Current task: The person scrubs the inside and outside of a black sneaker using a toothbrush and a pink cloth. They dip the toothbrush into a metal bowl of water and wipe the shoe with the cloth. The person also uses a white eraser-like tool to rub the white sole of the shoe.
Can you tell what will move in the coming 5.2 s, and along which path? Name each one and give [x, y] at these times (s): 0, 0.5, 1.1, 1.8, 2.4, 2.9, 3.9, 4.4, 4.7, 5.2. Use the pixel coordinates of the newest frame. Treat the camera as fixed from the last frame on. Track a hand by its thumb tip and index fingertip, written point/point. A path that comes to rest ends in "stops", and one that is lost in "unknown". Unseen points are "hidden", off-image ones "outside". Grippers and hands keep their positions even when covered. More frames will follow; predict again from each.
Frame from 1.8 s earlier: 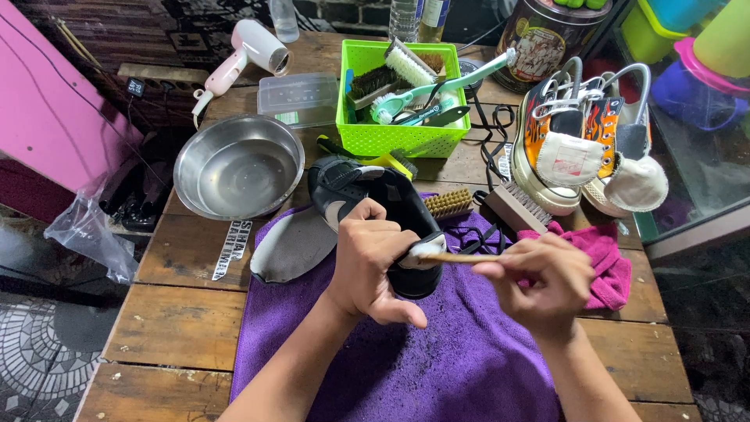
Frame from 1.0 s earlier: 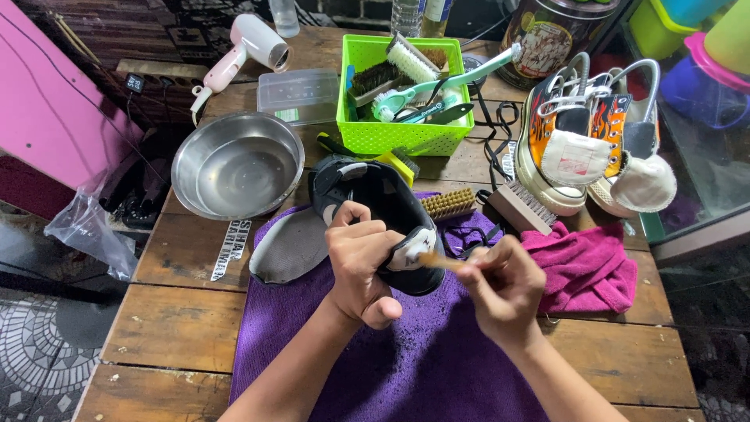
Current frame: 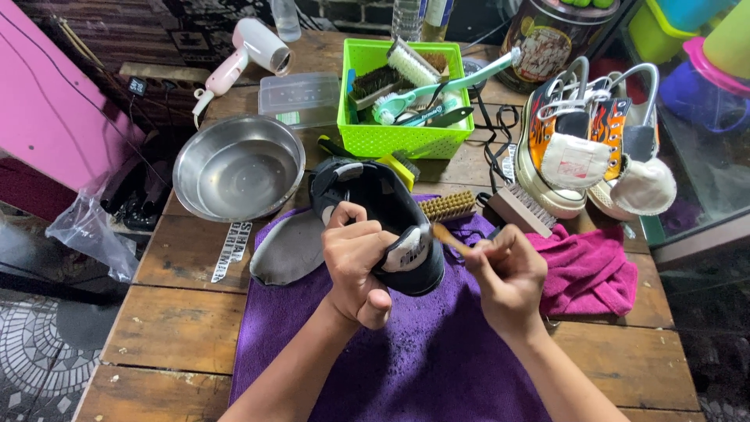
wooden toothbrush: [469, 252] [466, 254] [473, 260] [477, 264] [467, 273] [478, 253] [460, 272] [462, 279] [474, 277] [475, 276]
left hand: [381, 315]/[400, 264] [385, 314]/[402, 263] [386, 301]/[400, 263] [394, 301]/[405, 264] [389, 302]/[403, 259] [375, 315]/[404, 258] [373, 302]/[398, 261] [380, 306]/[407, 259] stops
right hand: [472, 248]/[483, 257] [468, 249]/[479, 257] [473, 270]/[501, 274] [474, 272]/[502, 275] [458, 283]/[488, 284] [477, 254]/[498, 255] [456, 280]/[485, 283] [450, 286]/[488, 298] [461, 281]/[495, 291] [465, 283]/[499, 289]

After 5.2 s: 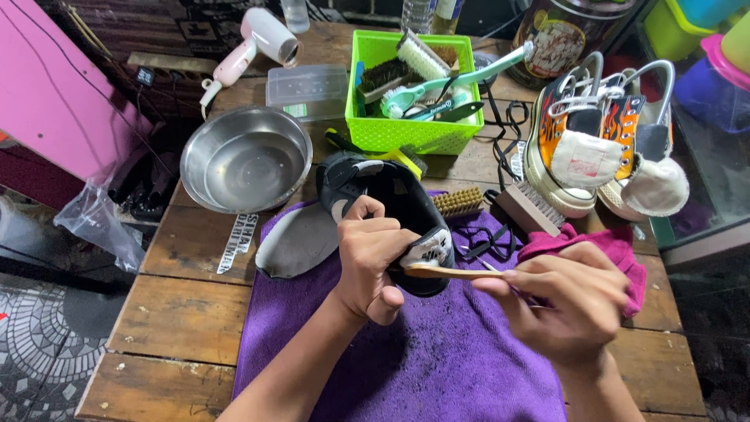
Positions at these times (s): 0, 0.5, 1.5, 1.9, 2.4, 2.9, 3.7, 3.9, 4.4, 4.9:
wooden toothbrush: [485, 274] [481, 261] [475, 253] [477, 250] [474, 242] [478, 249] [474, 266] [476, 261] [476, 266] [472, 267]
left hand: [393, 300]/[415, 258] [386, 294]/[411, 255] [376, 307]/[413, 253] [377, 307]/[412, 258] [378, 308]/[412, 258] [379, 307]/[413, 257] [386, 297]/[410, 256] [386, 298]/[412, 254] [374, 308]/[412, 252] [384, 313]/[416, 257]
right hand: [475, 281]/[509, 289] [476, 273]/[503, 279] [474, 250]/[491, 259] [478, 244]/[490, 253] [479, 240]/[490, 252] [480, 245]/[494, 254] [471, 276]/[500, 281] [475, 271]/[505, 281] [467, 268]/[490, 273] [467, 272]/[492, 272]

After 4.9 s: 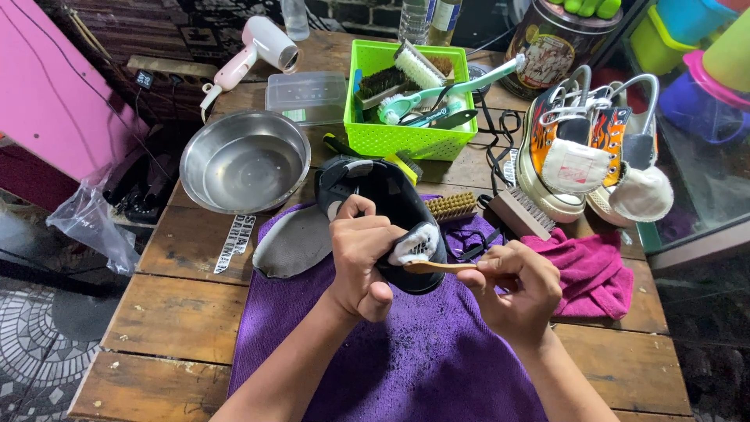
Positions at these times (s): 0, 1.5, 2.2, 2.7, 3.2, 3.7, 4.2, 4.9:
wooden toothbrush: [464, 267] [461, 269] [464, 267] [477, 261] [479, 252] [479, 251] [475, 251] [463, 266]
right hand: [459, 272]/[483, 273] [453, 271]/[477, 270] [459, 267]/[479, 273] [471, 263]/[492, 269] [475, 254]/[497, 258] [478, 248]/[500, 255] [474, 247]/[496, 252] [459, 266]/[479, 272]

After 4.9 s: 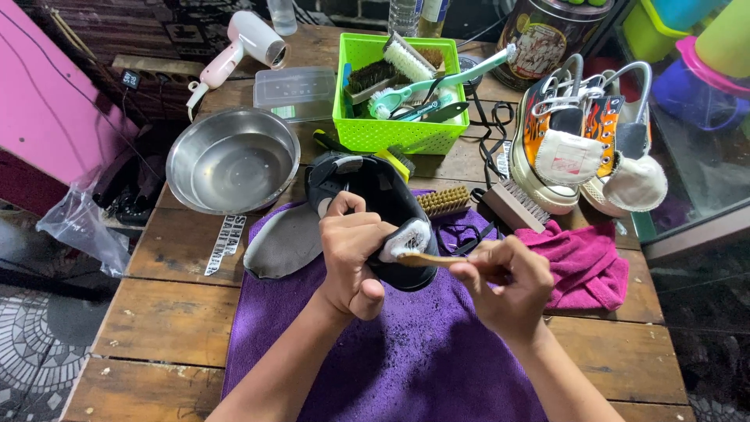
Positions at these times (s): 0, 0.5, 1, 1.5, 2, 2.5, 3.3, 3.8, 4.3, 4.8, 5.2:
black Nike sneaker: [373, 206] [374, 206] [373, 206] [375, 206] [376, 205] [378, 206] [374, 206] [372, 206] [376, 209] [401, 210] [407, 208]
wooden toothbrush: [457, 261] [455, 264] [456, 266] [471, 256] [477, 249] [467, 248] [464, 257] [453, 265] [466, 316] [457, 339] [457, 339]
left hand: [370, 307]/[402, 250] [370, 307]/[402, 250] [370, 306]/[402, 249] [370, 304]/[403, 251] [369, 304]/[403, 249] [364, 306]/[400, 251] [360, 304]/[397, 250] [363, 305]/[399, 250] [389, 295]/[405, 255] [426, 297]/[426, 263] [433, 294]/[429, 265]
right hand: [452, 262]/[474, 267] [445, 265]/[469, 269] [447, 269]/[472, 272] [462, 255]/[482, 262] [464, 248]/[483, 255] [461, 244]/[471, 253] [459, 254]/[482, 263] [458, 257]/[479, 262] [480, 293]/[476, 296] [573, 233]/[576, 227] [565, 264]/[574, 259]

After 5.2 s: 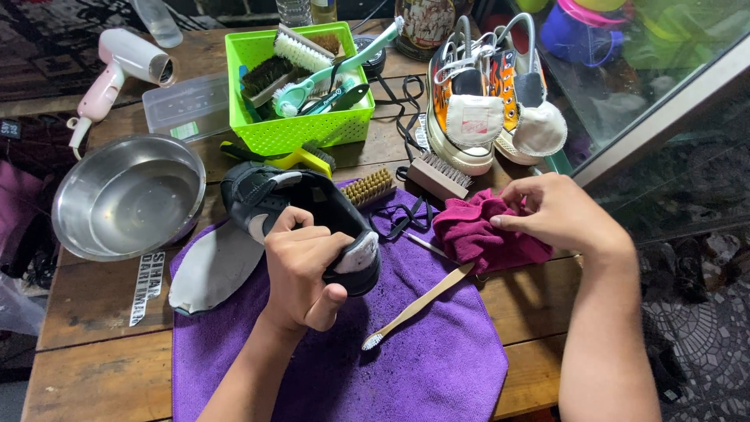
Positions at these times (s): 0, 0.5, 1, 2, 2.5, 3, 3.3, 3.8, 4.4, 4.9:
pink cloth: [486, 234] [437, 232] [412, 248] [370, 248] [366, 253] [371, 252] [366, 252] [385, 250] [377, 252] [385, 256]
left hand: [339, 293]/[351, 260] [317, 314]/[351, 260] [338, 260]/[357, 260] [343, 257]/[359, 252] [347, 249]/[348, 267] [334, 285]/[364, 256] stops
right hand: [491, 224]/[498, 217] [417, 211]/[419, 202] [387, 236]/[380, 221] [376, 247]/[368, 244] [365, 256]/[356, 253] [365, 252]/[362, 249] [376, 263]/[350, 247] [385, 261]/[345, 263] [379, 265]/[350, 266] [369, 276]/[338, 273]

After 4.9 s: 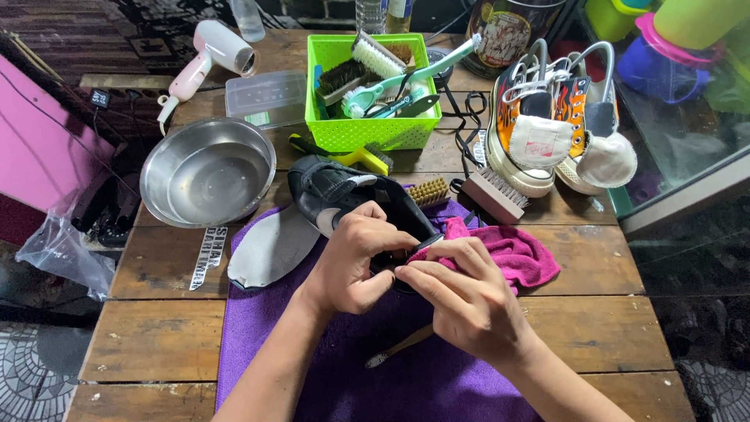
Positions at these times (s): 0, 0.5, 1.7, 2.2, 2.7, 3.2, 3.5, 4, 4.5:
pink cloth: [504, 252] [477, 249] [486, 254] [484, 253] [493, 249] [506, 246] [503, 248] [505, 249] [508, 243]
left hand: [390, 280]/[418, 259] [379, 274]/[410, 250] [407, 274]/[423, 252] [419, 262]/[421, 255] [416, 259]/[423, 249] [421, 253]/[427, 244] [407, 267]/[435, 232] stops
right hand: [429, 277]/[399, 269] [485, 220]/[500, 212] [440, 233]/[444, 236] [442, 231]/[441, 238] [442, 237]/[438, 245] [437, 246]/[430, 243] [425, 253]/[421, 250] [424, 244]/[413, 253] [423, 251]/[426, 249]

